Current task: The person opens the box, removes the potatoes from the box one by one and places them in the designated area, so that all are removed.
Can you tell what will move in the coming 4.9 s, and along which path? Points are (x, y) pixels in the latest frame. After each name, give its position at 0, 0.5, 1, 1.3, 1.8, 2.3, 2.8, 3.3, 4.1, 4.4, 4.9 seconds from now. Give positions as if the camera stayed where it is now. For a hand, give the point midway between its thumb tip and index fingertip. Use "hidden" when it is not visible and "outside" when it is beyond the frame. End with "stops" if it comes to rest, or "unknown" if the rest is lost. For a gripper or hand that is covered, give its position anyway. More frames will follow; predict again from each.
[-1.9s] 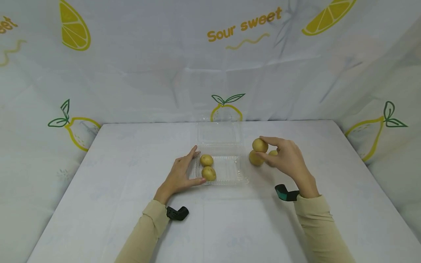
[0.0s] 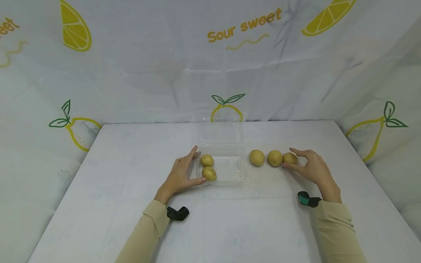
right hand: (292, 158) (294, 157) (295, 157) (296, 154) (288, 149) (270, 149) (254, 152) (238, 157) (213, 171) stops

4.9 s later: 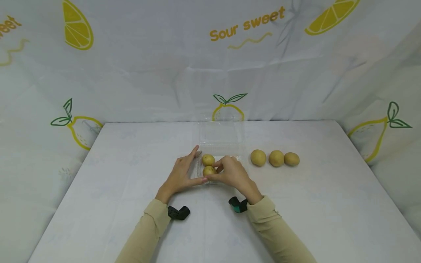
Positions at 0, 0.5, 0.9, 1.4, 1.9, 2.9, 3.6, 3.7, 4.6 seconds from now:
small yellow potato: (209, 172) (210, 172) (211, 170) (213, 165) (214, 160) (226, 153) (244, 149) (247, 148) (280, 147)
right hand: (213, 173) (213, 173) (215, 171) (216, 165) (216, 161) (230, 155) (248, 150) (252, 149) (285, 148)

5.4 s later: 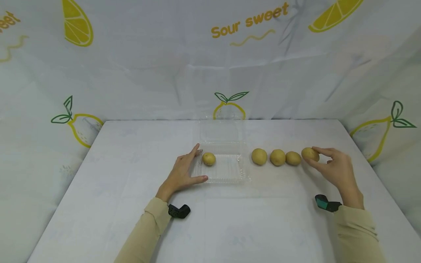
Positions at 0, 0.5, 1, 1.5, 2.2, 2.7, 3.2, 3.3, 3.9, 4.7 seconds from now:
right hand: (317, 155) (315, 158) (315, 156) (314, 157) (316, 157) (311, 154) (293, 148) (289, 148) (262, 146) (224, 155)

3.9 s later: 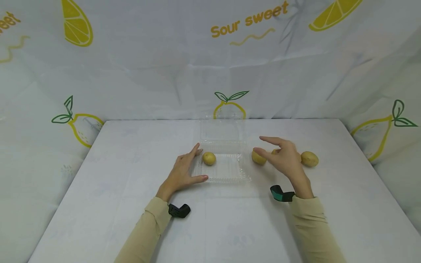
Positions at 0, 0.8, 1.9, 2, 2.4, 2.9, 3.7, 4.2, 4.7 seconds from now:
small yellow potato: (209, 159) (209, 159) (209, 158) (209, 158) (209, 159) (212, 156) (236, 156) (252, 159) (263, 165)
right hand: (263, 145) (224, 154) (212, 157) (212, 157) (212, 159) (215, 157) (239, 157) (257, 161) (268, 166)

